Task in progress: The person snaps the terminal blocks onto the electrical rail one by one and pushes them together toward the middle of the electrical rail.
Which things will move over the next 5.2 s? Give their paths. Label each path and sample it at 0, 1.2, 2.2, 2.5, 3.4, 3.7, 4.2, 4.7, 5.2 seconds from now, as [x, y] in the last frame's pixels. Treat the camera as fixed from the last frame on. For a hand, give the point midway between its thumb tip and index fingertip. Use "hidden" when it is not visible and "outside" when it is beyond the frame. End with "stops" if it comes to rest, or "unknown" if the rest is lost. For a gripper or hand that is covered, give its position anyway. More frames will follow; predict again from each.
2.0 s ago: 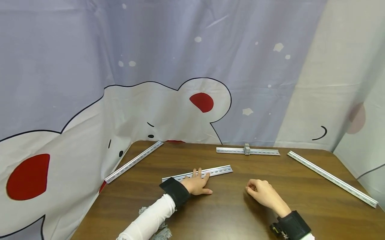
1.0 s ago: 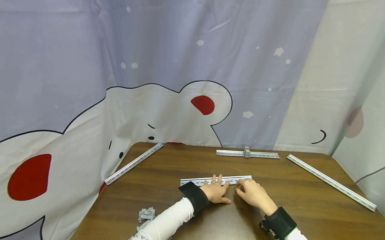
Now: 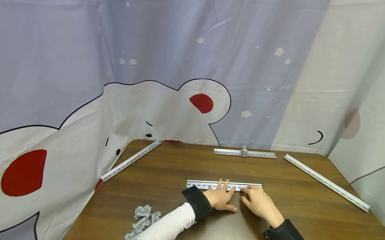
slotted metal DIN rail: [224, 186] [227, 193] stops
gray terminal block: [156, 217] [156, 217] [163, 213] [190, 194] [197, 190] [192, 191] stops
left hand: [232, 197] [157, 198] [163, 212] [187, 193] [188, 191] [187, 191] [189, 192] [166, 186] [148, 209]
right hand: [238, 193] [223, 202] [187, 204] [187, 191] [196, 185] [193, 186] [191, 187] stops

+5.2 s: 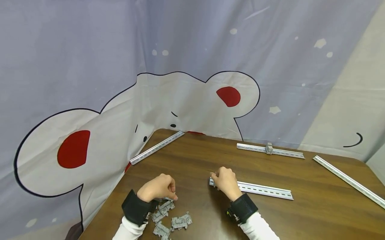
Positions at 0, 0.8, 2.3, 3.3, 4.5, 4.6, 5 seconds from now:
gray terminal block: [182, 221] [186, 215] [226, 185] [224, 182] [223, 181] [223, 181] [219, 181]
left hand: [173, 195] [185, 215] [228, 176] [211, 180] [209, 183] stops
right hand: [212, 177] [222, 178] [225, 178] [223, 177] [223, 178] [223, 178] [220, 177]

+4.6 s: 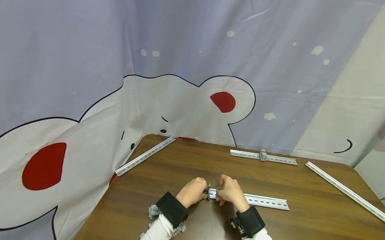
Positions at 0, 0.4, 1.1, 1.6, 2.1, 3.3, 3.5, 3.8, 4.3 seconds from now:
gray terminal block: [179, 229] [179, 229] [179, 229] [179, 229] [184, 229] [229, 189] [231, 186] [240, 186] [265, 196]
left hand: [202, 194] [202, 194] [193, 187] [184, 219] [181, 229] [227, 190] [227, 188] [208, 180] [206, 190]
right hand: [218, 189] [215, 188] [215, 188] [215, 184] [224, 183] [223, 198] [227, 195] [235, 184] [262, 187]

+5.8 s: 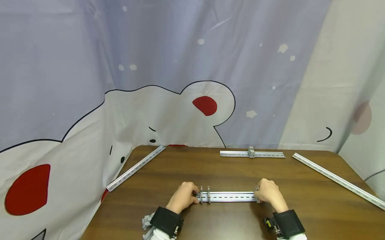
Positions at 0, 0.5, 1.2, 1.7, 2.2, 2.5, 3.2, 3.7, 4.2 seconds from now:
gray terminal block: [209, 195] [209, 195] [209, 195] [209, 195] [209, 195] [209, 193] [223, 192] [233, 191] hidden
gray terminal block: [257, 193] [250, 193] [241, 193] stops
right hand: [256, 193] [250, 193] [241, 192] [238, 192] [215, 190] [207, 194] [222, 193] [232, 193] [222, 188]

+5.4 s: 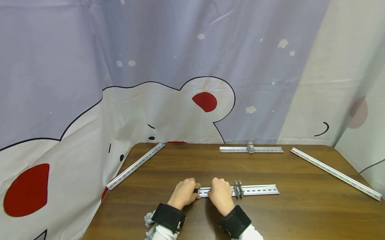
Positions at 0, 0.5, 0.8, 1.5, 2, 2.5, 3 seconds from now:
slotted metal DIN rail: [238, 191] [238, 191] [238, 191] [238, 191] [238, 192] [239, 190] [251, 175]
gray terminal block: [211, 190] [221, 188] [228, 187] [233, 187] [236, 186] [238, 184] [249, 170]
left hand: [198, 192] [198, 192] [198, 192] [198, 193] [163, 176] [149, 178] [150, 178]
right hand: [210, 190] [220, 190] [227, 189] [232, 185] [234, 190] [238, 188] [249, 172]

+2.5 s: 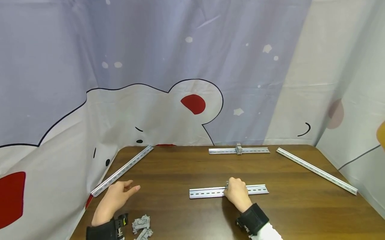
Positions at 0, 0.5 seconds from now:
slotted metal DIN rail: [229, 191] [239, 175]
gray terminal block: [227, 185] [238, 171]
right hand: [227, 189] [237, 173]

